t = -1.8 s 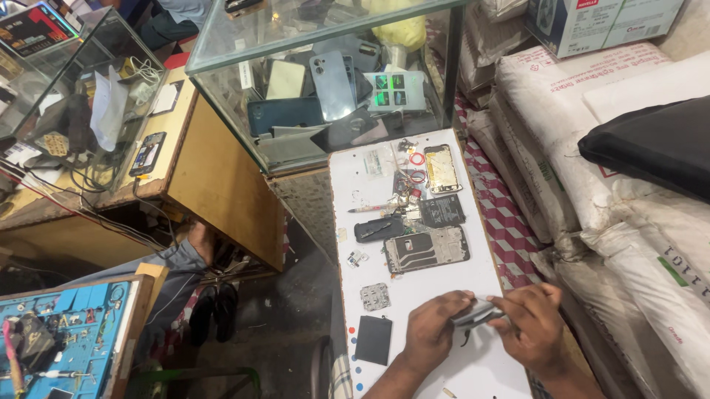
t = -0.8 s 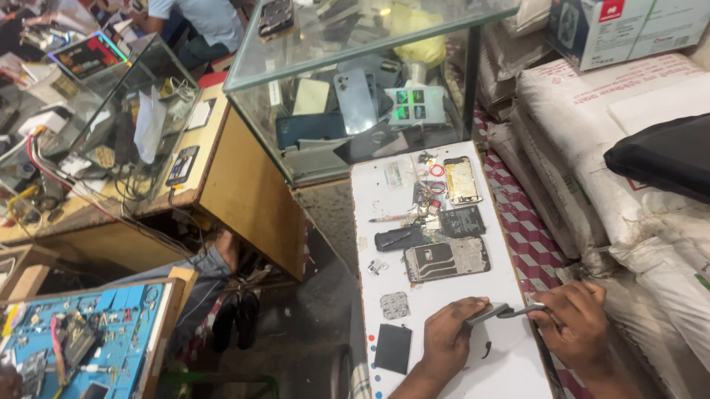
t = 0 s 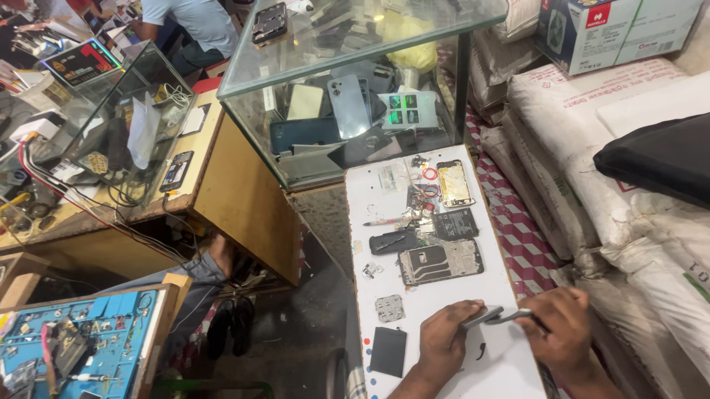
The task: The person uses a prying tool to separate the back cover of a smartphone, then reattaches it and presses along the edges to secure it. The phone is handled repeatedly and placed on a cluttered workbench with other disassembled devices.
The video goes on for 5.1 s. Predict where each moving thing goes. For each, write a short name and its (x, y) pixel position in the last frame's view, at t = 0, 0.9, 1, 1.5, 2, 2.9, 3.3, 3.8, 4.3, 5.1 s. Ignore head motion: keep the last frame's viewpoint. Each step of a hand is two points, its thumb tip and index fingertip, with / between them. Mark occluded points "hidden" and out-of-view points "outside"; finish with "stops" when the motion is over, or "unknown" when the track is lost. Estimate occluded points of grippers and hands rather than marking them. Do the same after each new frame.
black and white toothbrush: (526, 313) (527, 315) (531, 313) (512, 324) (522, 314) (512, 320) (512, 323) (523, 311) (513, 313) (513, 315)

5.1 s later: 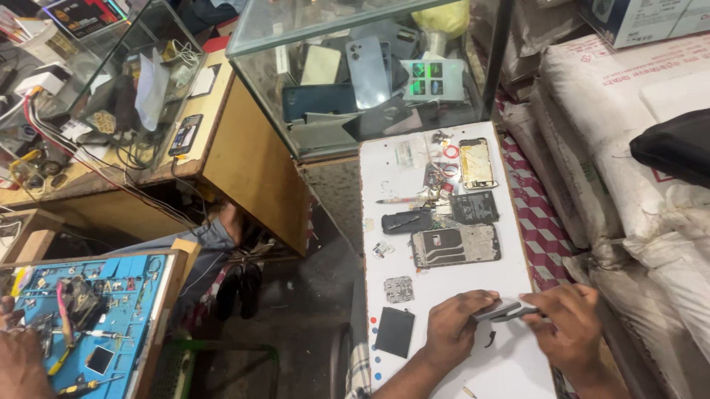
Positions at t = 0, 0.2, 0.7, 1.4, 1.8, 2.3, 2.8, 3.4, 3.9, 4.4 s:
dark smartphone body: (496, 310) (492, 310) (486, 305) (497, 299) (491, 289) (490, 301) (479, 300) (486, 301) (499, 282) (508, 296)
black and white toothbrush: (530, 309) (529, 311) (524, 315) (534, 299) (538, 290) (545, 285) (519, 297) (533, 286) hidden hidden
left hand: (480, 311)/(486, 300) (481, 312)/(486, 300) (478, 312)/(486, 299) (487, 306)/(487, 296) (485, 297)/(484, 282) (491, 313)/(494, 274) (458, 302)/(480, 263) (472, 304)/(487, 269) (488, 288)/(496, 280) (490, 305)/(502, 296)
right hand: (520, 315)/(526, 298) (521, 312)/(528, 297) (522, 310)/(531, 296) (526, 295)/(538, 288) (540, 286)/(548, 277) (533, 290)/(539, 281) (509, 297)/(519, 287) (520, 293)/(528, 281) (477, 287)/(481, 276) (515, 270)/(522, 264)

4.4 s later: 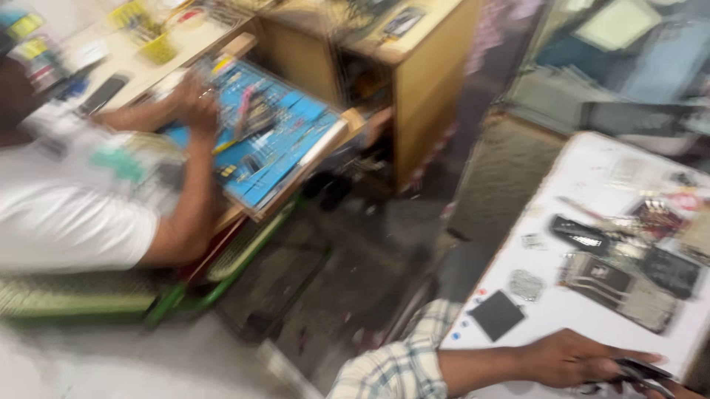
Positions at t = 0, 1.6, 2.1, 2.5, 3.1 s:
dark smartphone body: (639, 371) (628, 353) (639, 371) (606, 361) (601, 352)
black and white toothbrush: hidden hidden (660, 387) (629, 375) (633, 372)
left hand: (610, 366)/(626, 367) (611, 356)/(635, 341) (624, 371)/(650, 353) (594, 347)/(617, 341) (588, 334)/(625, 331)
right hand: (639, 352)/(653, 351) (641, 363)/(655, 357) (639, 386)/(660, 380) (618, 368)/(636, 365) (621, 369)/(636, 362)

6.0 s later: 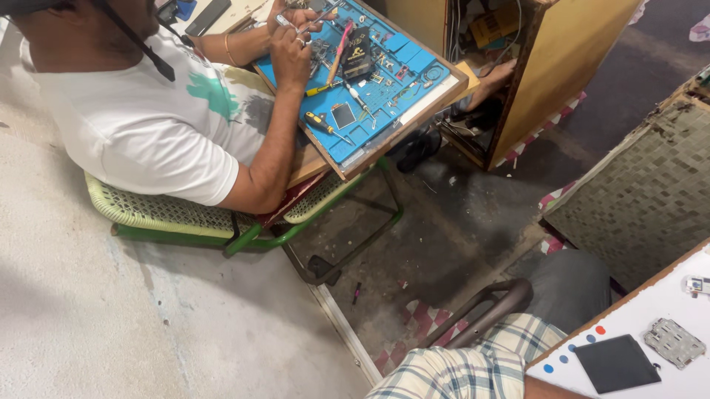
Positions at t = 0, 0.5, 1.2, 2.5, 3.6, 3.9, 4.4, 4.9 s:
left hand: outside outside outside outside outside outside outside (695, 397)/outside

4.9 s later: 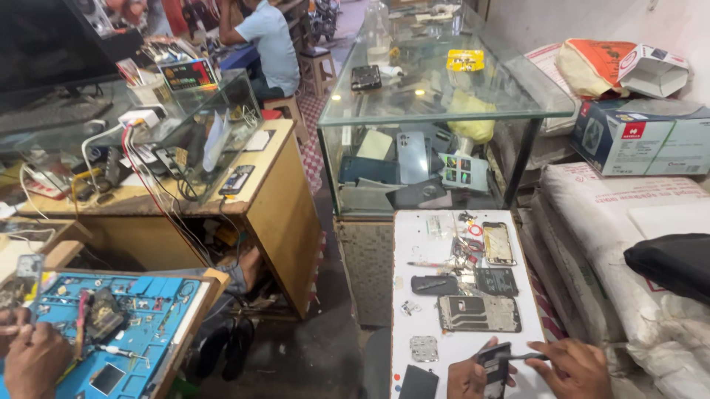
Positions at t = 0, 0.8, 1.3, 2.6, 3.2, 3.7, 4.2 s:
dark smartphone body: (494, 367) (501, 376) (498, 375) (503, 381) (488, 372) (497, 382) (488, 375)
black and white toothbrush: (539, 356) (536, 369) (539, 371) (549, 370) (567, 353) (541, 369) (538, 365)
left hand: (475, 367)/(493, 344) (483, 369)/(498, 347) (480, 370)/(500, 347) (484, 376)/(510, 352) (469, 357)/(490, 337) (476, 365)/(503, 348) (465, 363)/(491, 341)
right hand: (524, 369)/(531, 348) (525, 376)/(529, 356) (528, 382)/(530, 362) (535, 380)/(539, 359) (551, 369)/(550, 358) (528, 376)/(532, 356) (524, 372)/(527, 352)

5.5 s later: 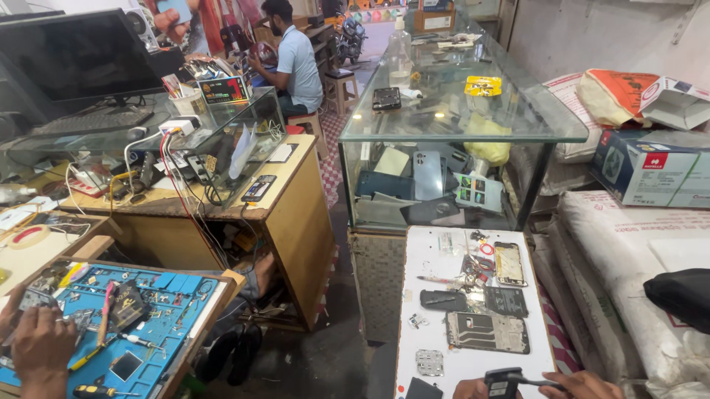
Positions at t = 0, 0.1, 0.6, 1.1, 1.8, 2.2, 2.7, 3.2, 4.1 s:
dark smartphone body: (503, 383) (507, 386) (502, 391) outside outside (525, 391) (522, 383) outside outside
black and white toothbrush: (547, 383) (541, 388) (552, 380) (551, 386) outside (587, 386) (576, 374) outside outside
left hand: (60, 311)/(52, 311) (65, 311)/(49, 311) (485, 382)/(511, 395) (485, 381)/(516, 395) (498, 398)/(493, 391) outside outside outside (390, 398)/outside
right hand: (534, 383)/(543, 368) (534, 387)/(542, 371) (536, 393)/(542, 376) (539, 394)/(543, 376) (548, 397)/(540, 396) (555, 376)/(549, 388) (555, 375)/(549, 384) outside outside

